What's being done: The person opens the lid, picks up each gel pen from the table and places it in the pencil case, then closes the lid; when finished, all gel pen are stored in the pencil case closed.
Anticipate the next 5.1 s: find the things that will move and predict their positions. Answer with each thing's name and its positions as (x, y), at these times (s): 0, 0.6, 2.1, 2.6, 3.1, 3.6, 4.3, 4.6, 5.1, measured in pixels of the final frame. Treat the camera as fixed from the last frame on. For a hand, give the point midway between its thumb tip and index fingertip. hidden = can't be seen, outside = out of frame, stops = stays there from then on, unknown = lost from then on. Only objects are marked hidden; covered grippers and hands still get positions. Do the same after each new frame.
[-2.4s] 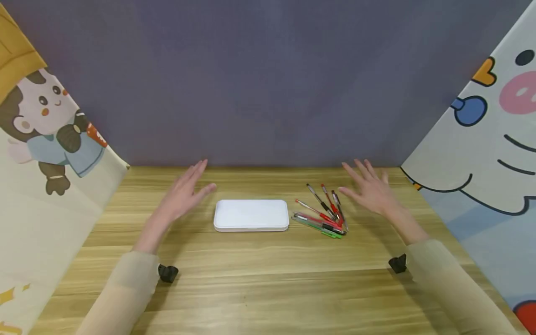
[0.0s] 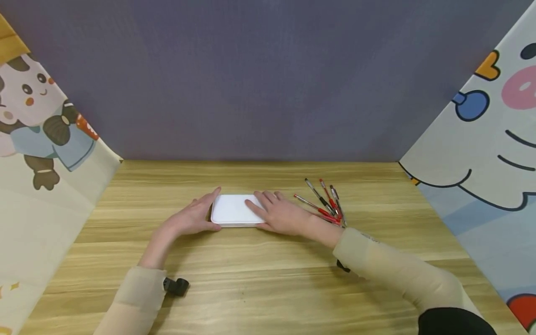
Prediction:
white plastic pencil case: (248, 210) (248, 210) (248, 211) (249, 210) (249, 206) (250, 199) stops
right hand: (252, 215) (253, 216) (255, 202) unknown

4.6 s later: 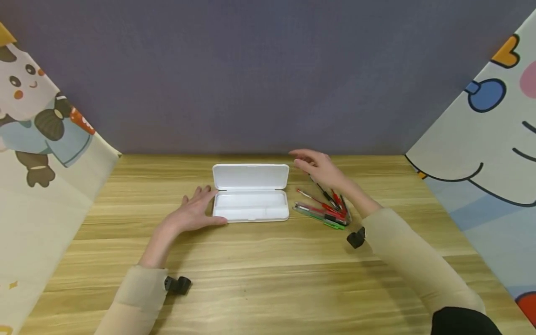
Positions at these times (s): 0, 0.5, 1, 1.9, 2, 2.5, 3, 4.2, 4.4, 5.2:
clear gel pen with maroon cap: (344, 205) (344, 205) (344, 205) (351, 194) (351, 190) (323, 184) (269, 187) (247, 202) stops
right hand: (295, 157) (338, 174) (345, 189) (354, 188) (355, 183) (326, 175) (268, 187) (244, 201) (243, 201) (259, 190)

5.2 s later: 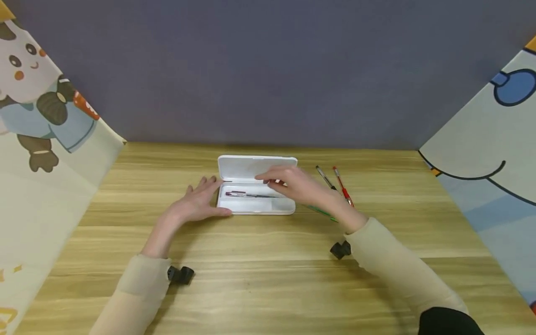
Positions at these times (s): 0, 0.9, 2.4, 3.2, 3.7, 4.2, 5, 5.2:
clear gel pen with red grip: (343, 187) (343, 187) (349, 185) (294, 162) (256, 180) (252, 185) (255, 193) (256, 194)
right hand: (264, 183) (336, 165) (349, 176) (293, 160) (252, 180) (249, 186) (255, 193) (256, 191)

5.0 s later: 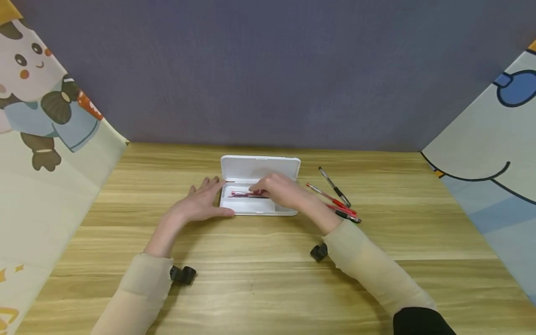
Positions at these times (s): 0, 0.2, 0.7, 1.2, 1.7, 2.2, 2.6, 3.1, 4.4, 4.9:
clear gel pen with black grip: (335, 187) (335, 187) (335, 187) (335, 187) (335, 187) (337, 186) (338, 178) (331, 160) (261, 189) (262, 190)
right hand: (257, 194) (258, 192) (285, 179) (331, 171) (335, 180) (338, 183) (342, 176) (336, 161) (266, 187) (270, 188)

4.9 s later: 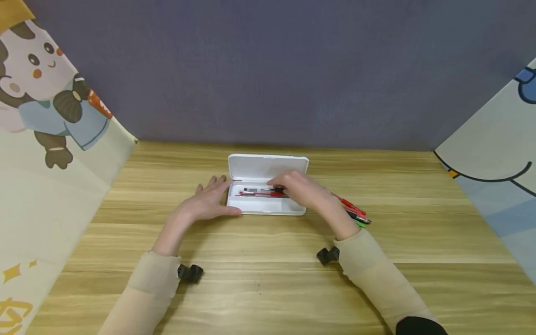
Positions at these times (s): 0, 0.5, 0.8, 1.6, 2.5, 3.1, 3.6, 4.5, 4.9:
clear gel pen with red grip: (343, 201) (343, 201) (343, 201) (343, 201) (339, 195) (309, 180) (271, 182) (270, 192) (271, 191)
right hand: (278, 187) (283, 184) (295, 178) (337, 191) (342, 196) (312, 186) (275, 187) stops

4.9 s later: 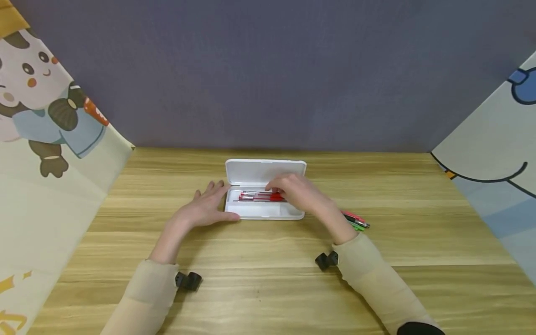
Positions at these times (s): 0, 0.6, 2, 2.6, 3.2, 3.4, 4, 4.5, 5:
red gel pen: (353, 215) (353, 215) (342, 211) (340, 206) (301, 185) (283, 186) (267, 191) stops
right hand: (275, 191) (307, 191) (340, 214) (341, 208) (304, 187) (287, 188) (267, 191) (267, 190) (277, 187)

